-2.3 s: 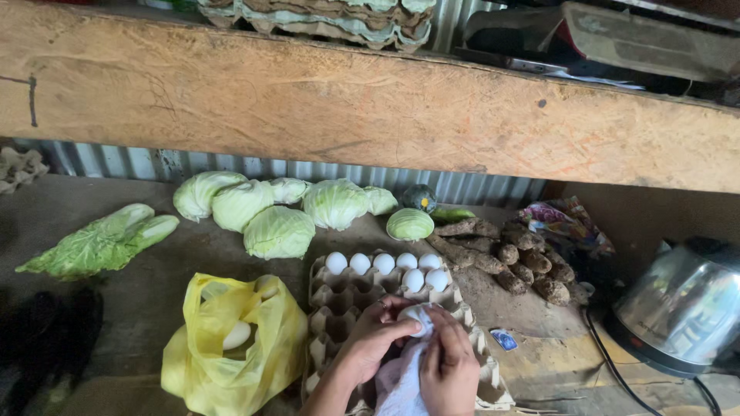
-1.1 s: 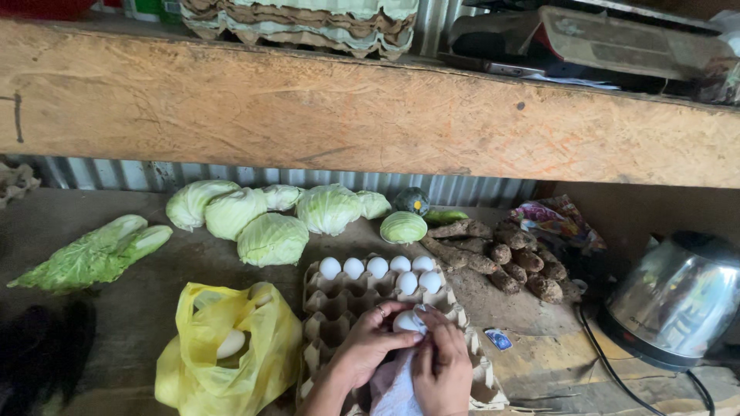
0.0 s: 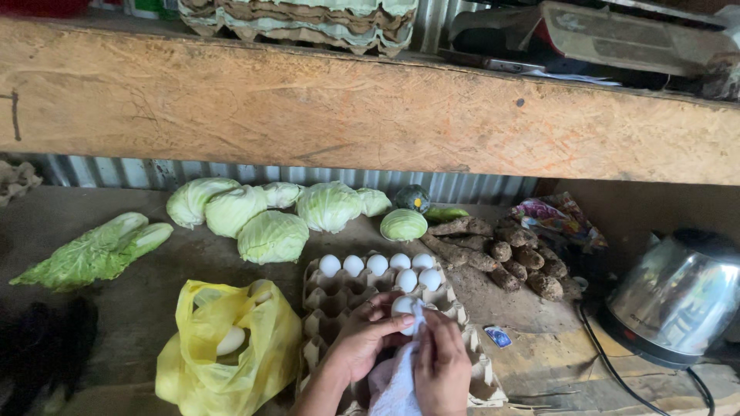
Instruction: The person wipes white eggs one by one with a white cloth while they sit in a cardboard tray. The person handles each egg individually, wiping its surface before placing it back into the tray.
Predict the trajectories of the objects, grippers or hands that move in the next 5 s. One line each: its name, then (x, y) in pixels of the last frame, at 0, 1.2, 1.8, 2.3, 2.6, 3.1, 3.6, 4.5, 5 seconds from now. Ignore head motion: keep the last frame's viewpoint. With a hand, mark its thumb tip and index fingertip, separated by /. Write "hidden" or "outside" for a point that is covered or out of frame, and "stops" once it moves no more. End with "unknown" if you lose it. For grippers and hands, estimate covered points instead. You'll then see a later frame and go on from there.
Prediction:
white egg: (405, 312) (407, 315) (397, 299) (399, 268) (393, 278) (382, 295) (388, 321) (406, 316) (398, 307)
white cloth: (399, 370) (398, 366) (388, 386) (371, 357) (363, 359) (370, 359) (395, 352) (421, 332) (409, 333)
left hand: (407, 320)/(404, 299) (418, 327)/(410, 303) (409, 307)/(399, 299) (399, 261)/(385, 265) (398, 264)/(389, 271) (393, 311)/(379, 288) (392, 340)/(385, 309) (411, 326)/(404, 311) (390, 304)/(388, 307)
right hand: (428, 330)/(426, 313) (428, 332)/(427, 308) (425, 326)/(420, 301) (417, 280)/(416, 253) (410, 285)/(411, 264) (406, 312)/(407, 299) (407, 321)/(408, 307) (436, 318)/(436, 305) (420, 322)/(427, 308)

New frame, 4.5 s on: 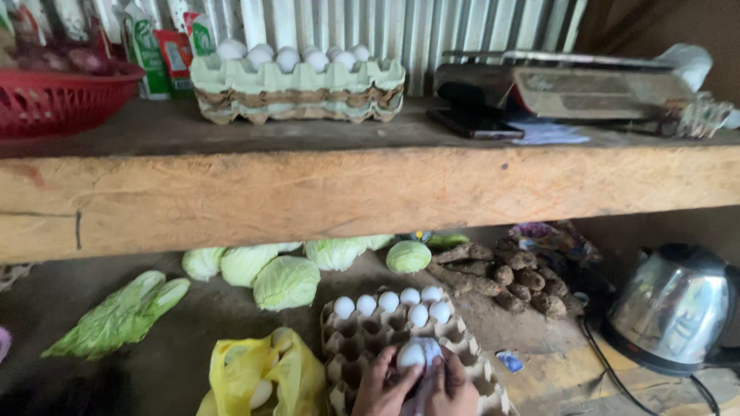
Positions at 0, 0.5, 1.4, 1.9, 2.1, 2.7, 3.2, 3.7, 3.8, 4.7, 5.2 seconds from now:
white egg: (410, 358) (403, 350) (404, 350) (405, 354) (402, 356) (399, 349) (406, 355) (400, 355) stops
white cloth: (425, 372) (414, 376) (412, 384) (410, 389) (411, 389) (408, 385) (404, 397) stops
left hand: (416, 368)/(408, 353) (395, 349)/(394, 349) (408, 362)/(404, 347) (409, 363)/(403, 346) (409, 366)/(404, 343) (405, 358)/(398, 337) (412, 374)/(407, 345) (408, 361)/(401, 343) (409, 364)/(402, 342) (406, 360)/(403, 337) (404, 356)/(397, 343)
right hand: (437, 357)/(436, 345) (424, 365)/(428, 351) (427, 364)/(430, 348) (427, 366)/(434, 349) (421, 368)/(425, 351) (418, 371)/(424, 352) (421, 373)/(426, 342) (420, 372)/(420, 346) (417, 373)/(418, 347) (418, 367)/(417, 349) (424, 366)/(428, 345)

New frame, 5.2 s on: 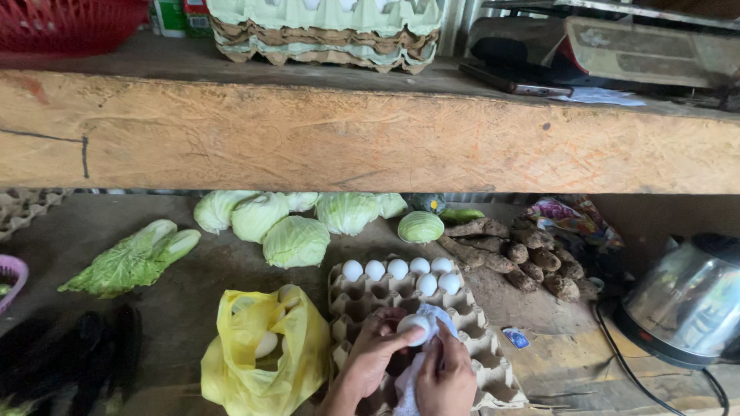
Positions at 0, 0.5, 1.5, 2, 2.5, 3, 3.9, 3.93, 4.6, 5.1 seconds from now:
white cloth: (414, 367) (417, 359) (421, 351) (411, 362) (414, 361) (417, 359) (435, 337) (435, 336) (443, 332) (444, 329)
left hand: (418, 330)/(410, 317) (403, 309)/(410, 330) (413, 329)/(408, 310) (419, 335)/(416, 315) (421, 341)/(417, 321) (411, 324)/(405, 319) (413, 346)/(409, 326) stops

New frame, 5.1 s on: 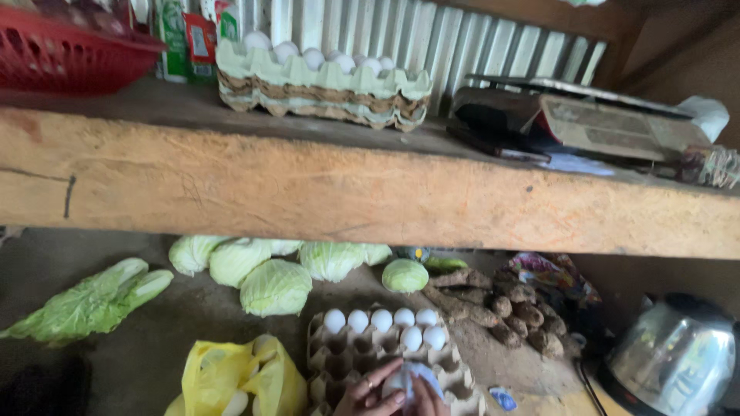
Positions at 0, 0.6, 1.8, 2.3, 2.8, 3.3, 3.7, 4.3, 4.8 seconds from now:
white egg: (397, 385) (389, 383) (394, 385) (388, 384) (385, 372) (390, 376) (389, 377) (390, 381) (385, 372)
white cloth: (423, 379) (417, 380) (409, 398) (407, 406) outside outside outside outside outside
left hand: (396, 395)/(398, 363) (395, 398)/(386, 369) (394, 385)/(390, 369) (390, 384)/(385, 367) (393, 385)/(388, 359) (392, 381)/(393, 367) (394, 383)/(387, 369) (392, 384)/(388, 367) (390, 380)/(380, 365)
right hand: (405, 387)/(416, 369) (413, 394)/(415, 371) (417, 400)/(418, 372) (406, 398)/(413, 367) (408, 397)/(411, 365) (415, 398)/(419, 368) (413, 402)/(415, 367) (414, 404)/(416, 369) (404, 399)/(410, 372)

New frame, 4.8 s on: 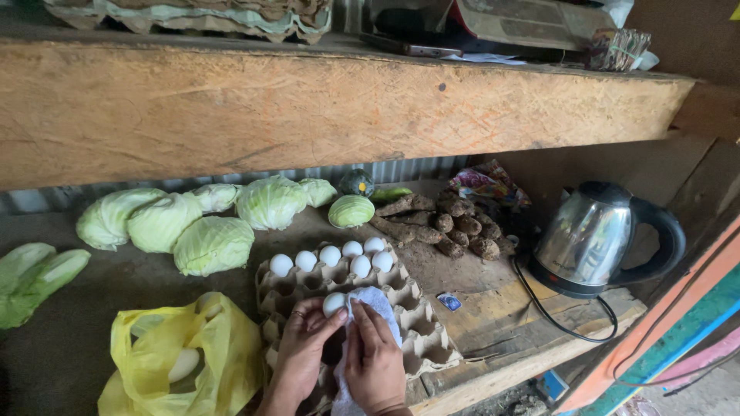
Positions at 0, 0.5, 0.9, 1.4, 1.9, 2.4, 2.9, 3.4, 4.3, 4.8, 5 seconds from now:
white egg: (335, 306) (344, 310) (341, 317) (341, 320) (348, 324) (342, 317) (341, 317) (345, 328) (338, 311) (339, 319) (350, 328)
white cloth: (353, 352) (352, 346) (362, 316) (369, 313) (378, 311) (373, 312) (369, 309) (370, 310) (350, 339) (343, 352) (351, 359)
left hand: (340, 313)/(330, 301) (347, 327)/(344, 294) (345, 326)/(345, 304) (343, 331)/(341, 308) (347, 333)/(344, 307) (348, 328)/(346, 303) (345, 334)/(341, 300) (343, 334)/(341, 313) (342, 323)/(337, 301) (346, 334)/(344, 304) (351, 341)/(352, 313)

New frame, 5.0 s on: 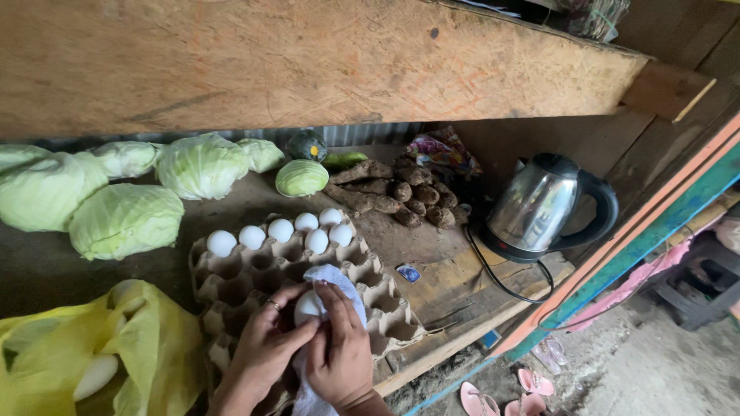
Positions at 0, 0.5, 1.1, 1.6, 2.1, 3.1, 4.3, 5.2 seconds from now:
white egg: (310, 309) (305, 312) (312, 305) (306, 311) (301, 302) (300, 301) (300, 301) (275, 258)
white cloth: (316, 347) (318, 350) (316, 360) (313, 361) (313, 363) (314, 371) (309, 365) (322, 298)
left hand: (312, 323)/(311, 292) (311, 324)/(310, 292) (313, 313)/(310, 285) (315, 320)/(313, 293) (308, 313)/(303, 288) (311, 310)/(298, 288) (310, 314)/(300, 288) (289, 267)/(270, 246)
right hand: (319, 324)/(318, 286) (320, 326)/(317, 287) (334, 319)/(332, 284) (323, 324)/(314, 291) (323, 321)/(316, 285) (323, 318)/(325, 285) stops

